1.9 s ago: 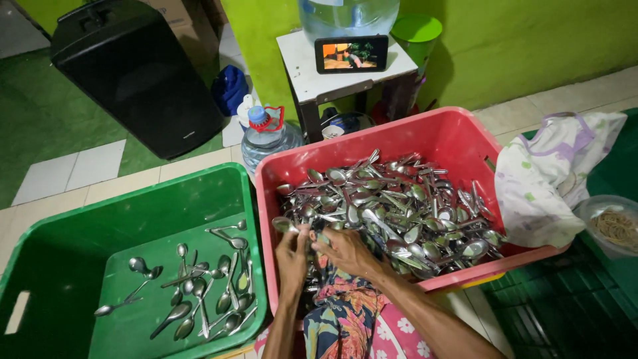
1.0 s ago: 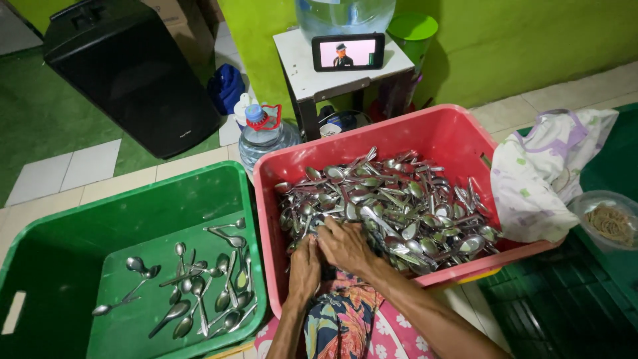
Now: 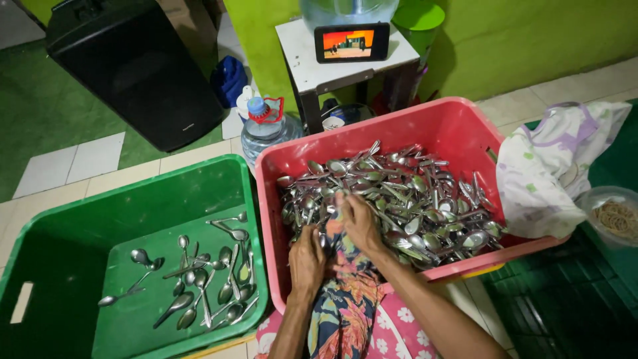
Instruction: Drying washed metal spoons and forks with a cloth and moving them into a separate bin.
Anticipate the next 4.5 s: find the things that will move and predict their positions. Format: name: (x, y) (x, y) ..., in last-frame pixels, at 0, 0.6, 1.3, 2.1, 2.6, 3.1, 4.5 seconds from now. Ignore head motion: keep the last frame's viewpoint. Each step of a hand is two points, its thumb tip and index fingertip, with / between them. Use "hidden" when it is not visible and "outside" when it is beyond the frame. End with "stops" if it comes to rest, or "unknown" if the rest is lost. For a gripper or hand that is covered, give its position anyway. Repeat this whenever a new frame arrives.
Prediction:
floral patterned cloth: (345, 284) (344, 291) (342, 294) (340, 275) (342, 251) (404, 243) (407, 269)
metal spoon: (327, 219) (316, 224) (279, 225) hidden hidden hidden hidden
left hand: (319, 233)/(324, 231) (306, 222)/(315, 212) (257, 210)/(274, 202) (321, 235)/(302, 216) (309, 203)/(317, 212) (381, 244)/(444, 282) (398, 262)/(395, 275)
right hand: (341, 206)/(344, 212) (315, 239)/(332, 245) (313, 243)/(308, 233) (335, 212)/(332, 195) (378, 193)/(369, 198) (398, 161)/(393, 150) (400, 199)/(408, 199)

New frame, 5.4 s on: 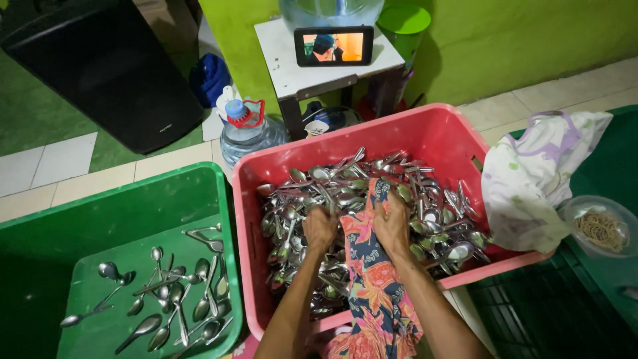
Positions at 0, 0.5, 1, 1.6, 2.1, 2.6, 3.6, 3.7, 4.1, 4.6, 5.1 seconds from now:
floral patterned cloth: (377, 279) (369, 309) (371, 307) (369, 305) (365, 301) (359, 302) (362, 299) (360, 301) (361, 301) stops
metal soup spoon: (327, 201) (302, 221) (305, 236) (304, 243) (317, 261) (317, 256) (312, 201) (307, 207) (304, 212) (303, 224) (299, 233)
left hand: (335, 214)/(331, 218) (298, 229)/(300, 225) (307, 246)/(311, 243) (298, 240)/(302, 237) (331, 270)/(331, 255) (330, 263)/(325, 261) (309, 238)/(315, 229) (304, 237)/(312, 226) (301, 235)/(307, 225) (289, 233)/(294, 228) (295, 237)/(301, 231)
right hand: (378, 204)/(376, 195) (307, 230)/(314, 227) (313, 227)/(317, 223) (324, 227)/(324, 214) (336, 217)/(335, 208) (328, 211)/(337, 212) (314, 227)/(329, 242) (312, 234)/(326, 247) (311, 239)/(316, 245) (313, 228)/(326, 238) (304, 254)/(312, 237)

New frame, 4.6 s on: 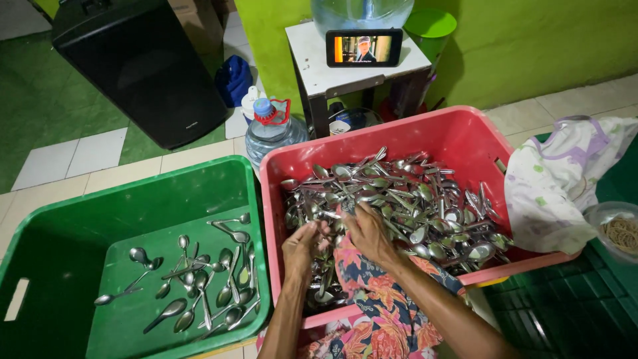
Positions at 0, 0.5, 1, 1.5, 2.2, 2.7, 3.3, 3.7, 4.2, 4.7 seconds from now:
metal soup spoon: (327, 215) (322, 224) (305, 211) (310, 210) (324, 214) (322, 217) (332, 220) (329, 222) (339, 226) (322, 216)
left hand: (313, 224)/(318, 221) (318, 229)/(324, 224) (308, 223)/(315, 219) (313, 225)/(318, 218) (310, 230)/(315, 228) (314, 229)/(321, 232) (323, 232)/(333, 239) (332, 234)/(334, 240) (336, 238)/(336, 248) (311, 232)/(315, 233)
right hand: (338, 219)/(350, 229) (327, 244)/(335, 229) (329, 248)/(330, 238) (334, 250)/(328, 235) (337, 229)/(340, 223) (337, 224)/(339, 218) (345, 208)/(347, 206) (335, 222)/(337, 220) (355, 202)/(356, 201) (352, 206)/(356, 201)

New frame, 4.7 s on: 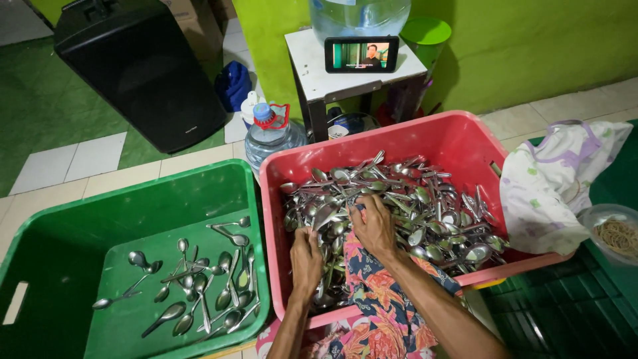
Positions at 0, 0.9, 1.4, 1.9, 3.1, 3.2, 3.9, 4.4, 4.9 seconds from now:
metal soup spoon: (323, 218) (327, 224) (323, 230) (331, 227) (342, 222) (342, 222) (326, 220) (332, 228) (334, 226)
left hand: (312, 234)/(316, 236) (326, 237)/(331, 246) (327, 240)/(330, 247) (330, 241)/(334, 247) (329, 238)/(341, 246) (330, 239)/(340, 247) (315, 236)/(326, 243) (331, 249)/(334, 240) (327, 242)/(332, 245)
right hand: (353, 210)/(357, 204) (333, 234)/(335, 230) (332, 230)/(336, 225) (342, 216)/(348, 215) (350, 199)/(349, 215) (349, 206)/(348, 209) (342, 217)/(345, 210) (337, 222)/(344, 217) (348, 216)/(356, 207)

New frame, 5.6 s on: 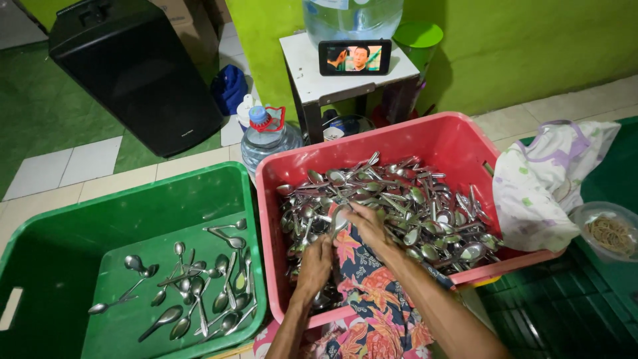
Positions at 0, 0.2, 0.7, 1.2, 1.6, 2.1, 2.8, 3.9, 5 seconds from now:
floral patterned cloth: (375, 289) (376, 292) (374, 292) (381, 302) (382, 304) (381, 305) (381, 306) (384, 303) (375, 285)
metal soup spoon: (339, 220) (339, 221) (329, 219) (322, 230) (308, 221) (303, 238) (313, 233) (252, 234) (212, 287)
left hand: (327, 241)/(337, 249) (329, 241)/(339, 249) (321, 240)/(334, 247) (314, 231)/(324, 226) (302, 221)/(322, 222) (288, 228)/(302, 228) (315, 235)/(312, 241) (224, 233)/(232, 228) (320, 196)/(323, 206)
right hand: (343, 213)/(345, 210) (341, 213)/(343, 216) (342, 212)/(348, 223) (322, 241)/(338, 250) (317, 247)/(315, 226) (322, 251)/(320, 244) (326, 246)/(321, 224) (342, 227)/(339, 217) (356, 207)/(361, 205)

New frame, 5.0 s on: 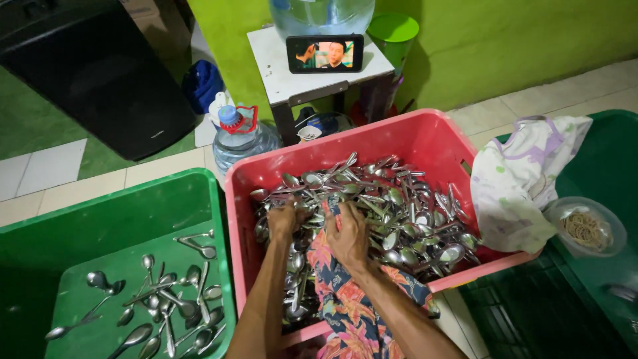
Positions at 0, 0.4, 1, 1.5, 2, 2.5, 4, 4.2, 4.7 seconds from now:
floral patterned cloth: (351, 294) (356, 290) (348, 299) (355, 304) (358, 312) (354, 299) (352, 294) stops
metal soup spoon: hidden hidden hidden (298, 237) (305, 245) (290, 238) (319, 226) (308, 234) (316, 223)
left hand: (295, 200)/(300, 211) (291, 195)/(295, 196) (265, 234)/(264, 237) (289, 253)/(301, 266) (299, 260)/(304, 275) (286, 258)/(294, 262) (295, 261)/(301, 269) (289, 257)/(292, 263) (303, 258)/(287, 245)
right hand: (330, 214)/(334, 211) (329, 213)/(333, 210) (325, 218)/(329, 212) (321, 219)/(319, 210) (321, 225)/(317, 220) (345, 206)/(344, 199) (337, 207)/(336, 200) (343, 204)/(341, 216) (330, 217)/(326, 215)

